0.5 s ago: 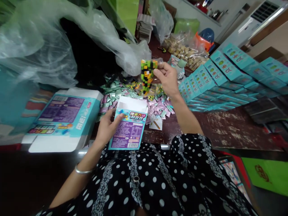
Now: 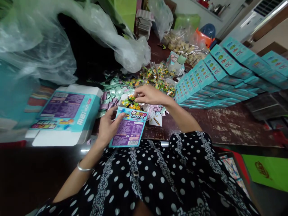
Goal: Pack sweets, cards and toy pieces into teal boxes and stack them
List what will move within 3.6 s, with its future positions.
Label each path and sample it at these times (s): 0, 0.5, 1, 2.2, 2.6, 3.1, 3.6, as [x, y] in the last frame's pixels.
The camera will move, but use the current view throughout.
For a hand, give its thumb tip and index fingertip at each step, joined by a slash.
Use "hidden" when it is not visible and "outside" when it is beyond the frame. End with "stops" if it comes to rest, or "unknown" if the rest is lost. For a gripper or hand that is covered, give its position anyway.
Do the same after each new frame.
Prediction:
teal box with purple label: [129, 127] [129, 126] [131, 129] [129, 130] [133, 135] [130, 141] [127, 142]
left hand: [126, 112]/[122, 108] [127, 112]/[123, 107] [128, 115]/[124, 104] [123, 114]/[122, 109] [122, 114]/[122, 115] [122, 115]/[116, 117] [123, 113]/[120, 114]
right hand: [134, 102]/[137, 100] [122, 103]/[132, 111] [135, 114]/[142, 115] [139, 100]/[139, 105] [142, 117]/[141, 114] [137, 117]/[140, 112] [130, 116]/[126, 116]

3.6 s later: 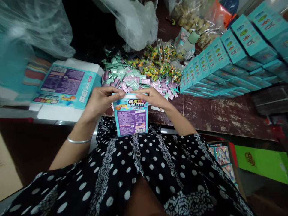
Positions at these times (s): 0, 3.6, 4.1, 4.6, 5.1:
teal box with purple label: [131, 116] outside stops
teal box with purple label: [64, 88] [119, 129] [124, 103] [133, 108] [131, 112]
left hand: [126, 93]/[122, 94] [131, 109]/[141, 111] [121, 91]/[119, 90] [124, 83]/[125, 82] [116, 86]/[112, 91]
right hand: [133, 96]/[129, 97] [146, 147]/[137, 132] [140, 91]/[136, 75] [142, 85]/[139, 84] [135, 89]/[141, 91]

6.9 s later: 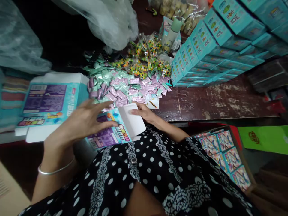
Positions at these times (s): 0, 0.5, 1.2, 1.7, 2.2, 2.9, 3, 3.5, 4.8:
teal box with purple label: [112, 128] [103, 131] [104, 129] [107, 126] [110, 117] [110, 118] [111, 117] [111, 118] [113, 103]
white card with sword picture: [153, 104] [153, 104] [154, 113] [145, 101] hidden hidden hidden hidden hidden
left hand: [116, 122]/[113, 104] [106, 115]/[100, 118] [108, 113]/[100, 118] [110, 109]/[104, 114] [108, 102]/[103, 109] [109, 103]/[106, 109] [111, 103]/[107, 108] [110, 102]/[105, 109] [98, 91]/[103, 98]
right hand: [130, 111]/[129, 109] [161, 94]/[160, 91] [155, 124]/[154, 116] [144, 99]/[145, 99] [139, 83]/[135, 84] [171, 84]/[169, 84] [170, 85]/[168, 84] [169, 82]/[168, 81] [116, 57]/[118, 62]

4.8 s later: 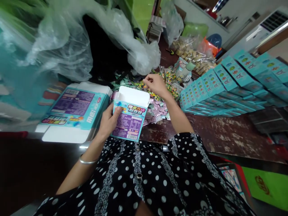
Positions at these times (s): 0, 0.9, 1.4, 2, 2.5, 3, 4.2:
teal box with purple label: [129, 118] [127, 121] [127, 120] [128, 118] [132, 122] [137, 124] [139, 133]
black toy baseplate: hidden [136, 87] [140, 99] hidden hidden hidden hidden
clear bag of colourful toy blocks: hidden hidden hidden [154, 92] [163, 83] [150, 106] hidden
left hand: [122, 106]/[121, 111] [121, 108]/[120, 114] [117, 108]/[118, 111] [116, 106]/[116, 109] [127, 109]/[123, 115] [135, 110]/[132, 112] [130, 112]/[128, 116]
right hand: [142, 82]/[142, 85] [140, 80]/[140, 71] [166, 87]/[163, 87] [156, 96]/[155, 93] [171, 80]/[167, 82] [146, 100]/[145, 104] [149, 116]/[150, 118]

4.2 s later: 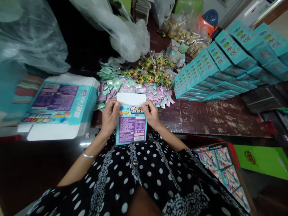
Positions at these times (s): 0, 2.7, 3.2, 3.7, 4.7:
teal box with purple label: [132, 122] [278, 33] [271, 32] stops
teal box with purple label: [56, 105] hidden [95, 116] [119, 128] [129, 113]
right hand: [141, 105]/[142, 107] [238, 60]/[252, 39] [117, 109]/[113, 83] [142, 141]/[136, 130] [141, 94]/[132, 90]

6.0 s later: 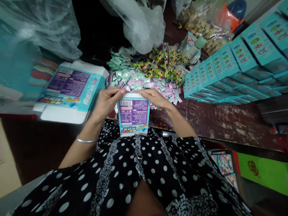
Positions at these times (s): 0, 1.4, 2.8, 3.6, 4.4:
teal box with purple label: [134, 115] [127, 110] [118, 120] stops
white card with sword picture: hidden hidden hidden [157, 109] [161, 102]
left hand: [126, 92]/[127, 95] [126, 114]/[120, 95] [125, 105]/[116, 107] [126, 106]/[117, 108] [123, 104]/[116, 107]
right hand: [138, 93]/[132, 96] [154, 105]/[153, 101] [162, 110]/[157, 108] [158, 116]/[159, 110] [155, 136]/[141, 123]

